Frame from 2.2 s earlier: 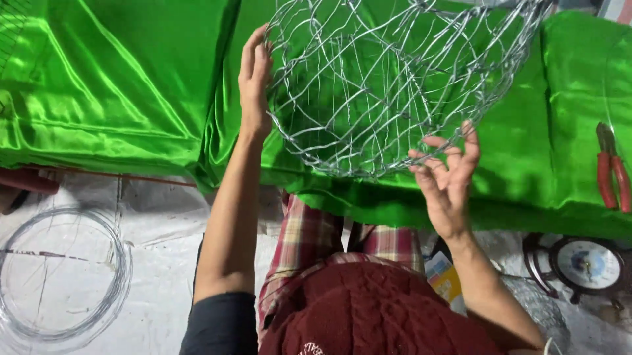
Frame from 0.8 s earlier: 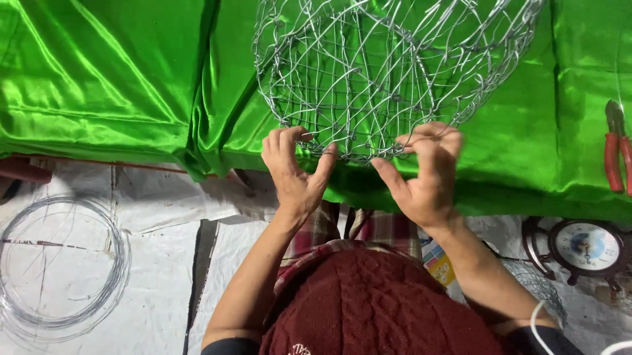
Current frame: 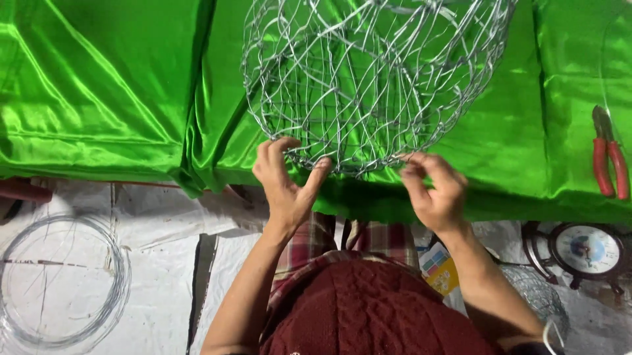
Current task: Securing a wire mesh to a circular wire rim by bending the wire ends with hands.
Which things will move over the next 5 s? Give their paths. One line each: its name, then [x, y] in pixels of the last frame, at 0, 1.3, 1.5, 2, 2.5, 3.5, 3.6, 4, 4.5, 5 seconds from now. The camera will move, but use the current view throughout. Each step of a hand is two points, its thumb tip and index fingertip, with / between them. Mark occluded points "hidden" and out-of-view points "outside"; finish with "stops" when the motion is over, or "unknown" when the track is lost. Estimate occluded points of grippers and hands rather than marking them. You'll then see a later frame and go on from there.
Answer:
woven wire basket: [370, 74] [370, 38] [372, 36] [372, 43] [374, 42] [380, 43] [378, 44] [376, 33] [369, 33] [368, 35]
left hand: [331, 159]/[301, 143] [346, 68]/[315, 15] [344, 71]/[299, 21] [343, 67]/[330, 23] [366, 87]/[329, 32] [313, 16]/outside [304, 6]/outside outside outside/[399, 48] outside/[402, 45]
right hand: [402, 164]/[402, 158] [420, 107]/[430, 92] [412, 108]/[432, 93] [394, 110]/[423, 98] [399, 106]/[418, 94] [401, 127]/[480, 49] [394, 139]/[471, 52] [503, 41]/outside outside [493, 12]/outside

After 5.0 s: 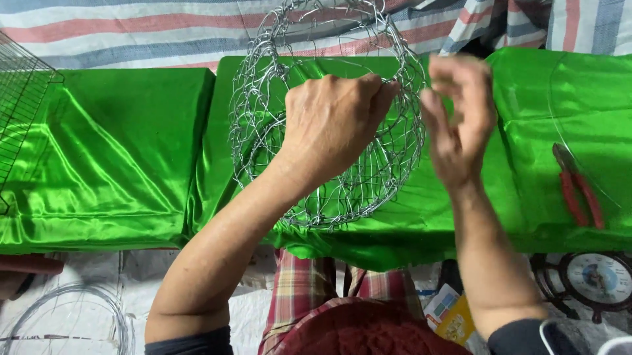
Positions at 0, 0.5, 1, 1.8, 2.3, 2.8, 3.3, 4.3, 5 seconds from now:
woven wire basket: [329, 113] [337, 114] [336, 112] [333, 131] [337, 130] [337, 128] [334, 119] [343, 119] [344, 109]
left hand: [393, 81]/[360, 115] [392, 83]/[360, 111] [394, 83]/[363, 114] [393, 123]/[380, 73] [337, 203]/[311, 178] [337, 203]/[306, 180] [228, 151]/[231, 130] [244, 102]/[261, 79] [225, 90]/[244, 69]
right hand: [422, 91]/[432, 62] [381, 157]/[396, 148] [412, 126]/[412, 116] [388, 190]/[406, 171] [349, 198]/[376, 187] [366, 194]/[381, 198] [432, 128]/[434, 85] [392, 178]/[432, 139] [390, 71]/outside

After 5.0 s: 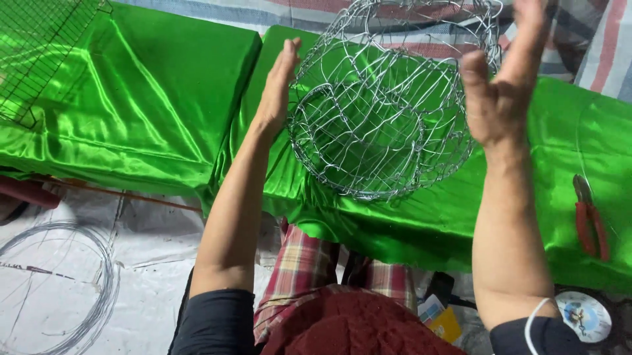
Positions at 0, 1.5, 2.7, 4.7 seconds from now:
left hand: [285, 52]/[297, 38] [297, 56]/[300, 56] [343, 126]/[308, 85] [348, 119]/[306, 75]
right hand: [471, 62]/outside [447, 50]/outside [421, 61]/outside [497, 51]/outside

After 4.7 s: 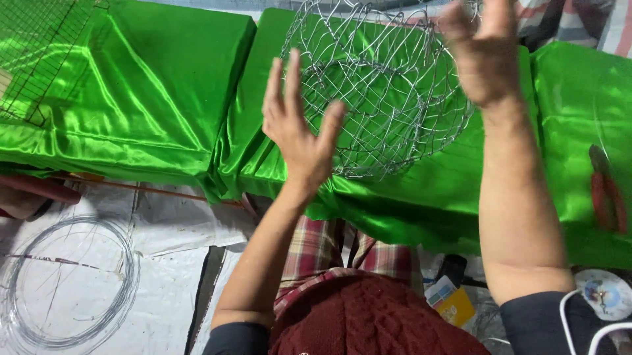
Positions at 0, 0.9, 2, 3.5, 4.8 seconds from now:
woven wire basket: [380, 84] [414, 86] [420, 91] [382, 88] [383, 82]
left hand: [338, 102]/[293, 59] [285, 59]/[288, 36] [250, 100]/[246, 95] [297, 85]/[285, 58] outside
right hand: [486, 19]/outside [518, 111]/[553, 65] [473, 100]/[510, 28] [450, 92]/[482, 31] [431, 119]/[477, 55]

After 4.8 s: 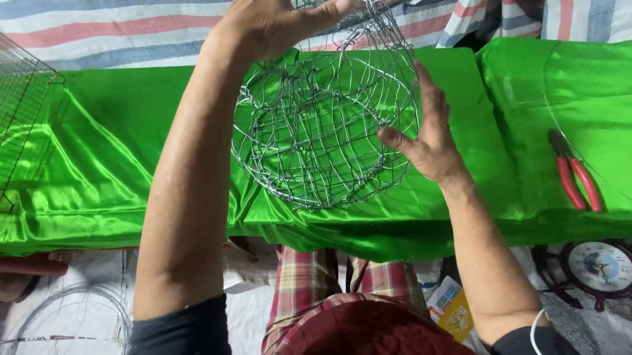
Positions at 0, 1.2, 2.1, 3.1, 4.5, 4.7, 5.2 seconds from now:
woven wire basket: [326, 108] [323, 100] hidden [330, 105] [337, 118] [337, 118] [338, 106]
right hand: [382, 134]/[415, 65] [415, 93]/[420, 62] [383, 185]/[427, 125] [437, 83]/[435, 37] [410, 317]/[411, 302] [490, 341]/[493, 342] [374, 288]/[373, 274]

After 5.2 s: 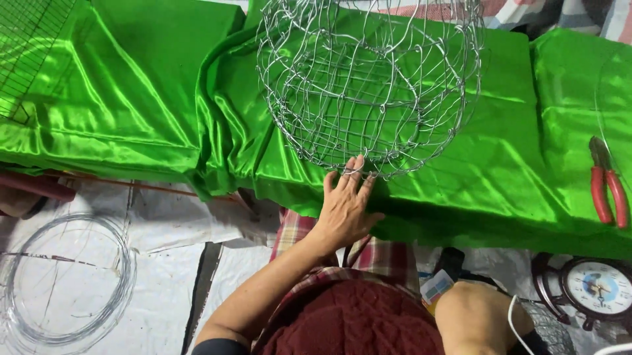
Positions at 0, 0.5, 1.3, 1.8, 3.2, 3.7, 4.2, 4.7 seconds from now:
woven wire basket: [370, 79] [365, 74] [355, 74] [352, 73] [353, 70] [356, 71] [359, 69] [359, 64]
left hand: [383, 217]/[375, 174] [252, 108]/[246, 82] [231, 40]/[251, 25] [318, 124]/[273, 79] [351, 148]/[331, 128] [261, 100]/[256, 80] [236, 38]/[258, 20] [317, 126]/[309, 105]
right hand: [383, 266]/[384, 252] [506, 79]/[488, 52] [450, 125]/[440, 117] [418, 138]/[424, 126] [450, 74]/[458, 58] [459, 53]/[459, 37] [437, 96]/[454, 78] [438, 111]/[461, 83]

